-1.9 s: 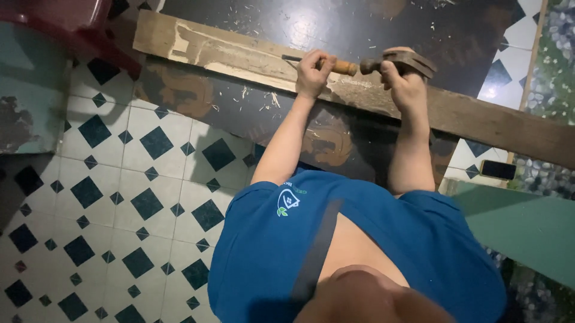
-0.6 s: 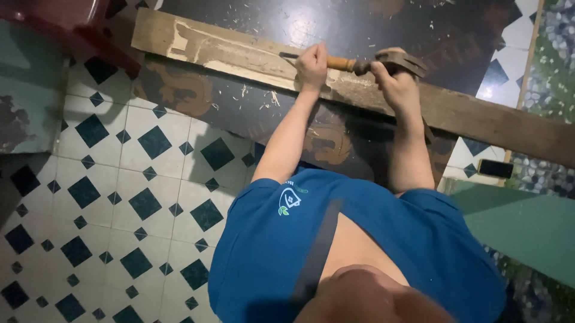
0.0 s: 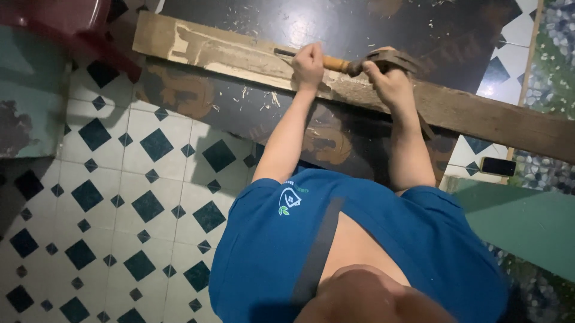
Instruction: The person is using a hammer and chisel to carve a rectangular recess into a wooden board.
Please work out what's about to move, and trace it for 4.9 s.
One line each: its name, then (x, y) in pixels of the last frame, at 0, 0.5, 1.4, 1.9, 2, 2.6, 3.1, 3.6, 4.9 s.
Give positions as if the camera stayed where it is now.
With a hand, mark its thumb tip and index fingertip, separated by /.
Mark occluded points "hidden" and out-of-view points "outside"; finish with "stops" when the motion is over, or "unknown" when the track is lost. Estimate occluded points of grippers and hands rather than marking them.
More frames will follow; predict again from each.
claw hammer: (385, 60) (394, 59) (385, 57) (392, 62) (381, 65) (400, 57) (387, 63) (393, 68) (389, 56)
left hand: (316, 45)/(318, 63) (320, 43)/(316, 63) (316, 42)/(319, 60) (325, 41)/(321, 63) (324, 42)/(321, 63) (322, 42)/(320, 65) (323, 41)/(325, 63) (329, 70)/(328, 65) (351, 71)/(332, 63)
right hand: (366, 62)/(371, 59) (377, 62)/(380, 56) (367, 59)/(371, 52) (373, 62)/(376, 60) (361, 67)/(364, 62) (382, 55)/(387, 51) (366, 65)/(369, 61) (375, 68)/(380, 67) (370, 57)/(373, 62)

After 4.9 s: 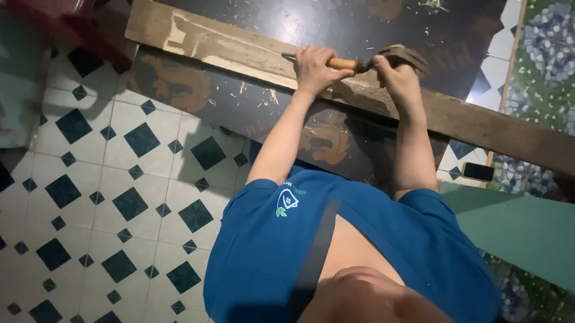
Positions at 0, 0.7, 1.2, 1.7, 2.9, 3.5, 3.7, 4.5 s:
claw hammer: (394, 58) (401, 60) (407, 61) (394, 64) (398, 63) (387, 66) (390, 62) (370, 70)
left hand: (354, 72)/(335, 63) (351, 73)/(337, 59) (351, 75)/(338, 65) (350, 71)/(334, 64) (344, 67)/(328, 60) (343, 70)/(333, 59) (344, 67)/(332, 59) (335, 54)/(326, 64)
right hand: (376, 58)/(378, 63) (382, 60)/(384, 81) (390, 61)/(390, 81) (374, 61)/(375, 81) (379, 65)/(382, 75) (370, 66)/(373, 89) (371, 61)/(375, 83) (346, 70)/(355, 91)

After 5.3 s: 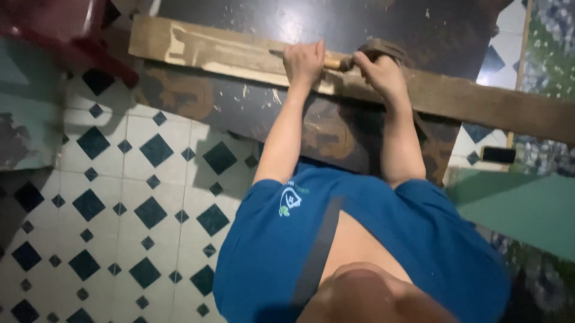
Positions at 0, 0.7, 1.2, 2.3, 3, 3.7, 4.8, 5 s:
wooden-handled chisel: (322, 60) (327, 52) (321, 56) (321, 53) (320, 59) (319, 57) (309, 54) (305, 54)
claw hammer: (376, 53) (398, 50) (380, 72) (384, 57) (394, 57) (402, 54) (386, 66) (375, 68)
left hand: (320, 40)/(316, 64) (328, 31)/(323, 58) (319, 32)/(313, 57) (321, 31)/(316, 58) (324, 37)/(320, 56) (322, 38)/(319, 55) (312, 30)/(305, 55) (306, 29)/(301, 54)
right hand: (354, 54)/(364, 78) (381, 56)/(381, 70) (362, 75)/(367, 64) (362, 57)/(370, 45) (369, 58)/(380, 47) (366, 60)/(380, 42) (350, 67)/(362, 53) (340, 71)/(351, 56)

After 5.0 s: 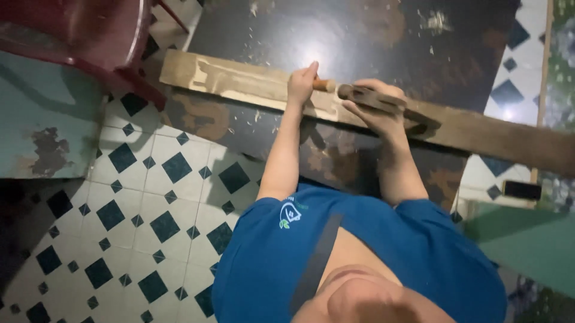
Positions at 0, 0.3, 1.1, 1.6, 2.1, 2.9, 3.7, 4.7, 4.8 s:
wooden-handled chisel: (314, 84) (317, 84) (323, 88) stops
claw hammer: (376, 99) (375, 93) (384, 92) (378, 88) (383, 97) (384, 104) (382, 93) (389, 98) (383, 94)
left hand: (316, 63)/(311, 84) (319, 62)/(317, 83) (326, 67)/(319, 89) (328, 68)/(319, 89) (330, 71)/(321, 92) (331, 81)/(330, 89) (335, 78)/(327, 72) (341, 84)/(334, 82) (340, 84)/(334, 82)
right hand: (342, 101)/(353, 87) (339, 96)/(352, 81) (351, 92)/(363, 80) (345, 93)/(357, 78) (350, 101)/(361, 85) (355, 111)/(362, 91) (354, 97)/(363, 79) (356, 99)/(370, 80) (350, 95)/(363, 79)

